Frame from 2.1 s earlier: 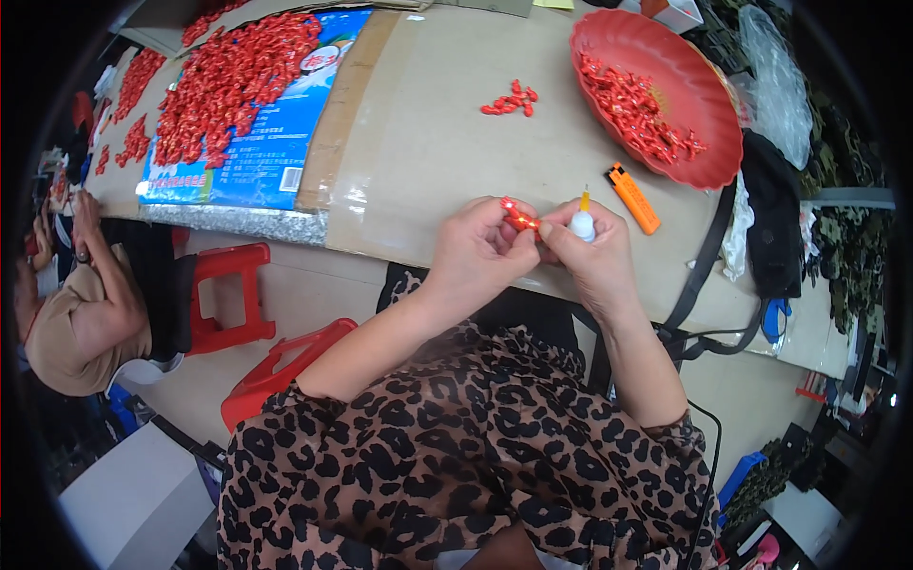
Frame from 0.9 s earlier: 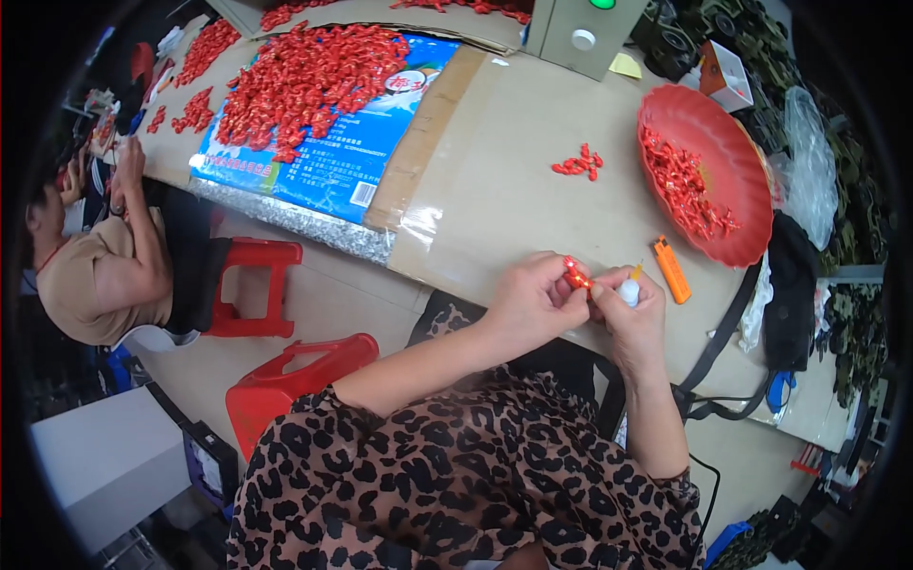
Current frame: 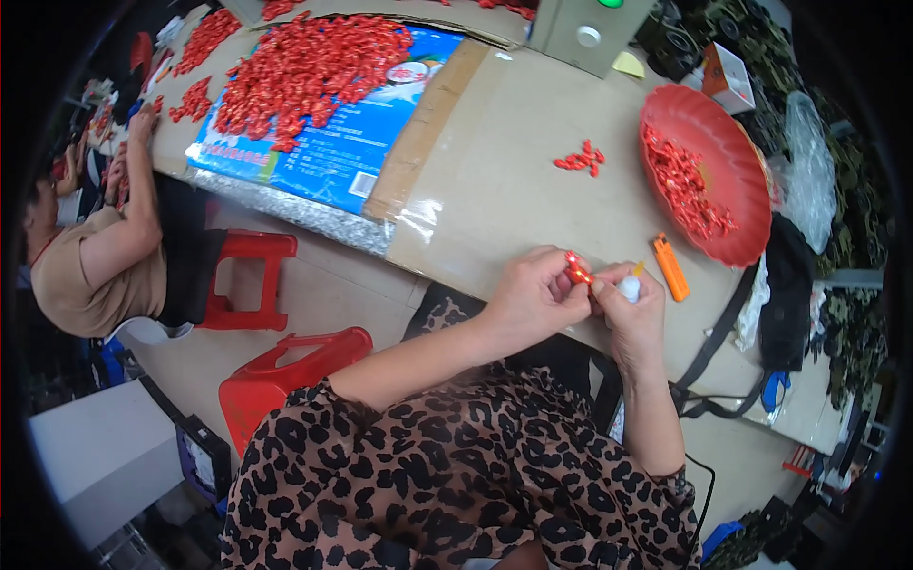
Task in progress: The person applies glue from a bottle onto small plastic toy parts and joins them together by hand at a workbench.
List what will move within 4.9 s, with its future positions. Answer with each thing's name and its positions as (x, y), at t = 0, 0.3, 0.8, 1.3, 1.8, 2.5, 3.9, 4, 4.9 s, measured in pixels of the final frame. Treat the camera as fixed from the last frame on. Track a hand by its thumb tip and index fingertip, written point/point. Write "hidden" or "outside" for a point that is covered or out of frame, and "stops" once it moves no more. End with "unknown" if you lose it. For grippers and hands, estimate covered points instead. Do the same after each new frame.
white glue bottle with yellow nozzle: (629, 288) (620, 282) (620, 287) (623, 291) (626, 275) (622, 273) (621, 261) (622, 261) (622, 277)
left hand: (584, 294)/(589, 281) (571, 286)/(578, 275) (567, 285)/(582, 263) (567, 285)/(586, 264) (567, 282)/(579, 261) (565, 279)/(581, 263) (575, 264)/(580, 267) (576, 264)/(580, 268) (571, 240)/(583, 251)

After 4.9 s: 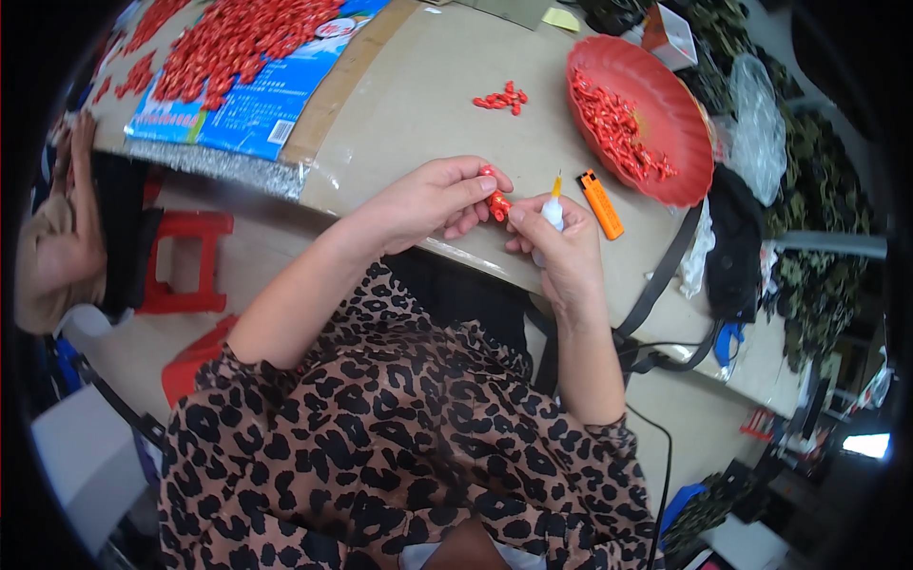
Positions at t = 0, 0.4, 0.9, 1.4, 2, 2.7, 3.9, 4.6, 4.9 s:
white glue bottle with yellow nozzle: (552, 214) (554, 222) (568, 236) (577, 245) (576, 240) (549, 215) (579, 203) (569, 223) (568, 223)
red plastic toy figure: hidden hidden hidden outside outside (504, 199) (479, 185) stops
left hand: (495, 176)/(510, 190) (510, 187)/(512, 203) (625, 109)/(614, 106) outside outside (487, 194)/(503, 191) (496, 201)/(486, 175) stops
right hand: (516, 213)/(514, 215) (520, 220)/(519, 221) (537, 229)/(538, 232) (544, 240)/(547, 243) (558, 228)/(554, 235) (572, 205)/(545, 176) (597, 206)/(589, 188) (558, 223)/(576, 207) (556, 222)/(574, 208)

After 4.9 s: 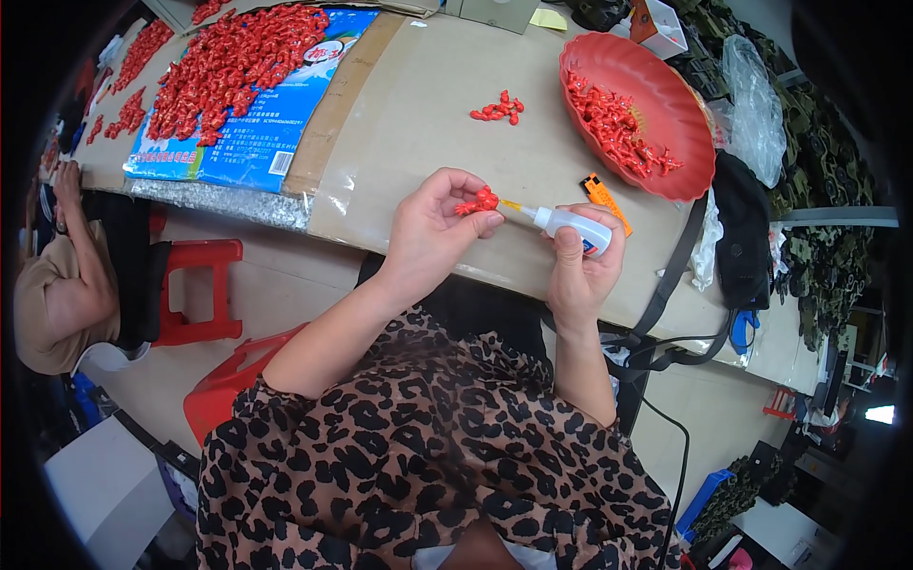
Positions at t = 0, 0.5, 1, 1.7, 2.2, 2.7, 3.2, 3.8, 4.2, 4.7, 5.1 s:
white glue bottle with yellow nozzle: (575, 229) (576, 228) (575, 229) (550, 197) (557, 203) (580, 205) (568, 213) stops
red plastic toy figure: (481, 202) (480, 201) (479, 199) (503, 212) (510, 206) (475, 197) (468, 204) stops
right hand: (563, 230)/(580, 213) (565, 227)/(580, 213) (563, 228)/(578, 213) (594, 190)/(560, 183) (600, 200)/(564, 190) (619, 201)/(591, 188) (578, 207)/(569, 197) (563, 210)/(567, 197) stops

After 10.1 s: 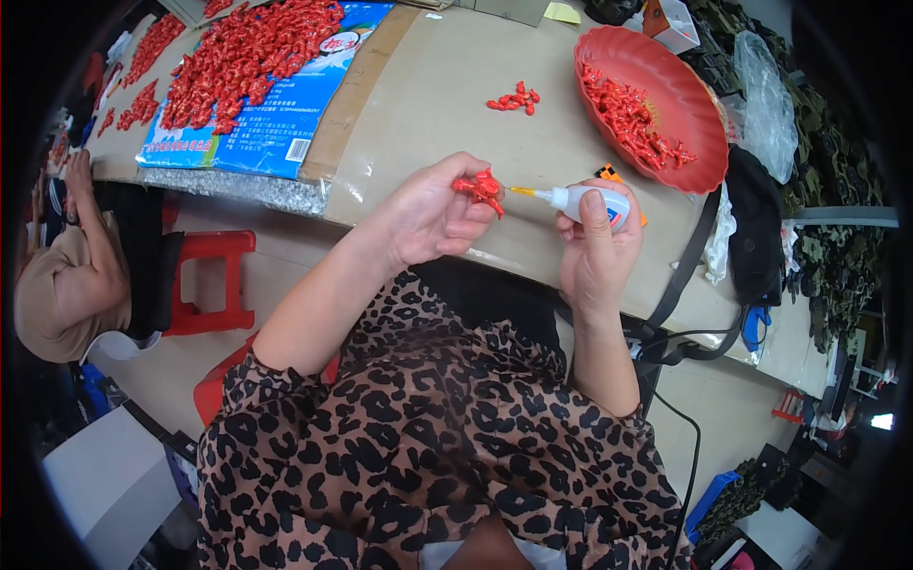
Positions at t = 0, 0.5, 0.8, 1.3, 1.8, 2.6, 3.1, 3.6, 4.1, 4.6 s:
white glue bottle with yellow nozzle: (591, 204) (590, 203) (591, 206) (609, 180) (575, 128) (571, 125) (574, 196) (586, 222) (584, 236) (580, 240)
red plastic toy figure: (481, 188) (486, 193) (488, 196) (495, 193) (490, 186) (493, 190) (481, 182) (504, 189) (516, 209) (517, 214)
small red plastic toy part: (529, 108) (529, 108) (529, 108) (529, 108) (529, 108) (539, 146) (545, 174) (548, 199) (536, 212) (532, 218)
right hand: (595, 196)/(595, 187) (587, 196)/(592, 186) (585, 199)/(590, 189) (605, 182)/(621, 165) (561, 116)/(560, 111) (547, 133)/(551, 137) (557, 173)/(553, 172) (563, 206)/(564, 199) (554, 220)/(549, 220) (544, 224)/(544, 225)

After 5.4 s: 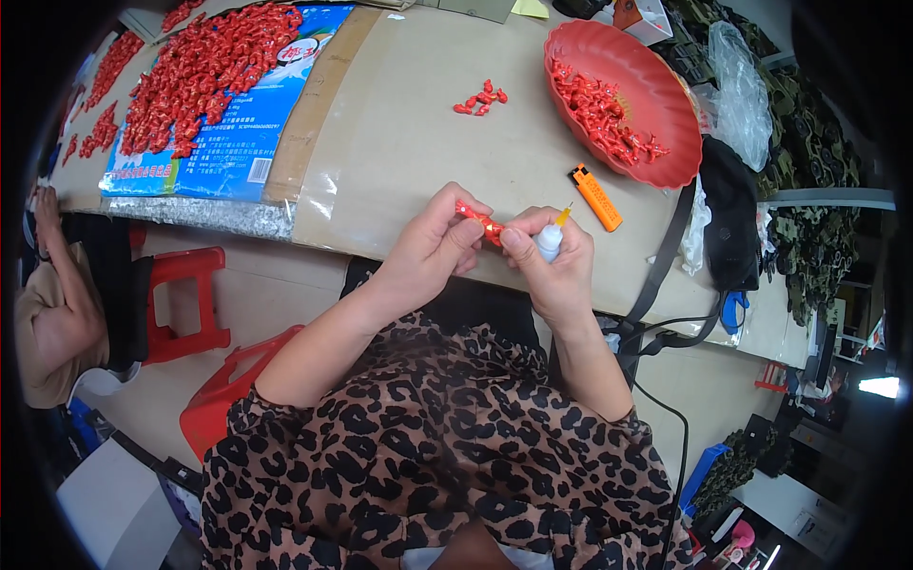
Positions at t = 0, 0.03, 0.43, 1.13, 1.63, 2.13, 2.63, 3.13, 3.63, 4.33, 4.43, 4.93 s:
left hand: (478, 222)/(484, 224) (478, 222)/(483, 225) (485, 226)/(487, 225) (499, 231)/(498, 234) (490, 222)/(507, 220) (480, 231)/(500, 226) (482, 232)/(500, 222) (479, 237)/(499, 226) (488, 239)/(505, 219) (495, 237)/(511, 216) stops
right hand: (511, 231)/(511, 235) (510, 233)/(511, 237) (508, 237)/(513, 240) (528, 239)/(533, 241) (520, 224)/(517, 228) (507, 234)/(507, 238) (506, 234)/(508, 235) (501, 241)/(504, 242) (502, 237)/(506, 238) (508, 231)/(511, 232) stops

